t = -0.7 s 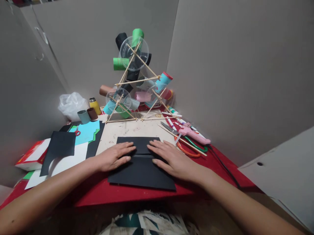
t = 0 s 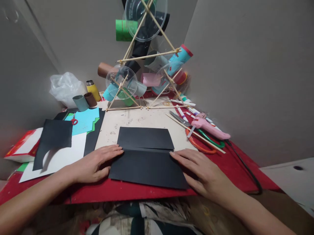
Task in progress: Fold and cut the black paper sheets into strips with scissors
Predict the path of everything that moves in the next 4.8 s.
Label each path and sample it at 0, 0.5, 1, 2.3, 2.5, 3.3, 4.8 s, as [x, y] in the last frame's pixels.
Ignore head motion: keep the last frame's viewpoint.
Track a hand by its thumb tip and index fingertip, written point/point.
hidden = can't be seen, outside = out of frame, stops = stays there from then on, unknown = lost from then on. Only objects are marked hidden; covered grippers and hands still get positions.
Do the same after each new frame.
black paper sheet with a crease: [147, 155] [145, 145] [145, 136] [144, 137] [144, 138] [146, 138] [149, 137]
left hand: [108, 167]/[124, 153] [117, 153]/[125, 146] [121, 138]/[116, 142] [150, 158]/[157, 141] [151, 161]/[155, 139] [152, 162]/[156, 138] [151, 161]/[153, 136]
right hand: [183, 169]/[170, 155] [177, 157]/[167, 154] [169, 139]/[170, 139] [169, 140]/[163, 134] [168, 139]/[162, 133] [171, 136]/[165, 132] [170, 135]/[166, 130]

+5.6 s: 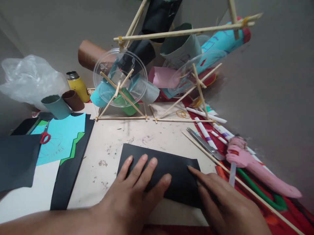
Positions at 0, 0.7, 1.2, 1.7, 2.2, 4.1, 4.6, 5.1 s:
black paper sheet with a crease: [160, 174] [160, 186] [153, 204] [150, 196] [150, 196] [147, 208] [149, 197] [150, 200]
left hand: [166, 234]/[169, 176] [132, 188]/[120, 142] [122, 219]/[109, 167] [119, 204]/[112, 162] [118, 201]/[122, 168] outside/[181, 212] outside/[178, 205] outside/[121, 180]
right hand: [200, 185]/[189, 170] [200, 193]/[187, 172] [196, 204]/[213, 222] [188, 189]/[191, 195] [187, 187]/[190, 194] unknown

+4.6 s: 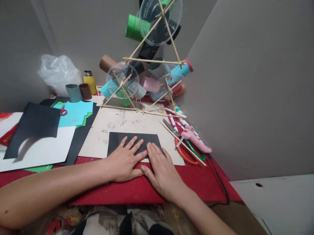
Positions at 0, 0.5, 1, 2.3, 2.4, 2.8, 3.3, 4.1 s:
black paper sheet with a crease: [134, 145] [134, 146] [135, 151] [133, 157] [133, 158] [136, 160] [139, 161] [141, 158]
left hand: [146, 173]/[150, 150] [119, 161]/[118, 138] [120, 149]/[118, 140] [112, 130]/[118, 135] [112, 130]/[118, 137] [112, 129]/[119, 125] [118, 142]/[120, 131] [119, 143]/[117, 144]
right hand: [144, 166]/[148, 146] [150, 175]/[156, 151] [154, 170]/[156, 152] [133, 141]/[128, 130] [132, 143]/[129, 134] [133, 139]/[138, 142] [138, 138]/[145, 142] [140, 137]/[147, 141]

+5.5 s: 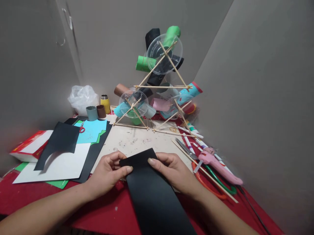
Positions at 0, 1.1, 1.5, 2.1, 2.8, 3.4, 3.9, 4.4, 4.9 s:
black paper sheet with a crease: [155, 195] [140, 149] [136, 164] [138, 154] [127, 167] [133, 168] [133, 167] [134, 167] [130, 167]
left hand: [133, 167]/[127, 164] [79, 125]/[85, 120] [117, 167]/[123, 160] [161, 210]/[169, 187] [127, 201]/[129, 172] [132, 204]/[139, 177] [130, 206]/[138, 177] [138, 164]/[141, 146] [149, 151]/[148, 141]
right hand: [150, 160]/[150, 171] [163, 160]/[157, 156] [155, 165]/[157, 168] [156, 179]/[151, 166] [164, 170]/[160, 153] [151, 177]/[147, 161] [137, 167]/[136, 150] [135, 168]/[133, 151] [131, 172]/[132, 149]

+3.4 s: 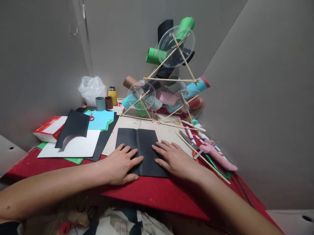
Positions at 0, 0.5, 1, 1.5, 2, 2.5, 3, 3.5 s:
black paper sheet with a crease: [139, 151] [140, 152] [139, 153] [133, 152] [131, 150] [131, 152] [131, 149] [128, 152]
left hand: [139, 178]/[144, 158] [137, 179]/[144, 158] [145, 146]/[147, 133] [154, 138]/[153, 130] [162, 140]/[161, 136] [159, 152]/[162, 135] [164, 145]/[159, 129] [165, 143]/[161, 130]
right hand: [155, 160]/[151, 147] [142, 151]/[141, 138] [140, 152]/[139, 138] [138, 154]/[138, 136] [138, 155]/[141, 139] [152, 207]/[145, 174] [154, 181]/[156, 159] [155, 190]/[155, 166]

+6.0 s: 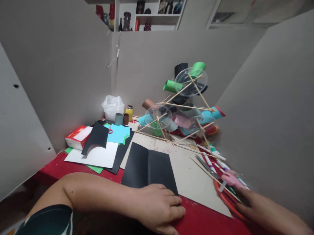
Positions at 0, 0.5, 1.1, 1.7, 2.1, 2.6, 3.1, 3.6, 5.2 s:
scissors with green and orange handles: [223, 182] [222, 181] [230, 179] [242, 176] [251, 185] [252, 199] [278, 192] [267, 188] outside
loose wooden skewer: [214, 179] [214, 175] [220, 172] [227, 163] [228, 176] [207, 180] [206, 175] [206, 169] [212, 170]
left hand: outside/[186, 214] [178, 234]/[184, 208] stops

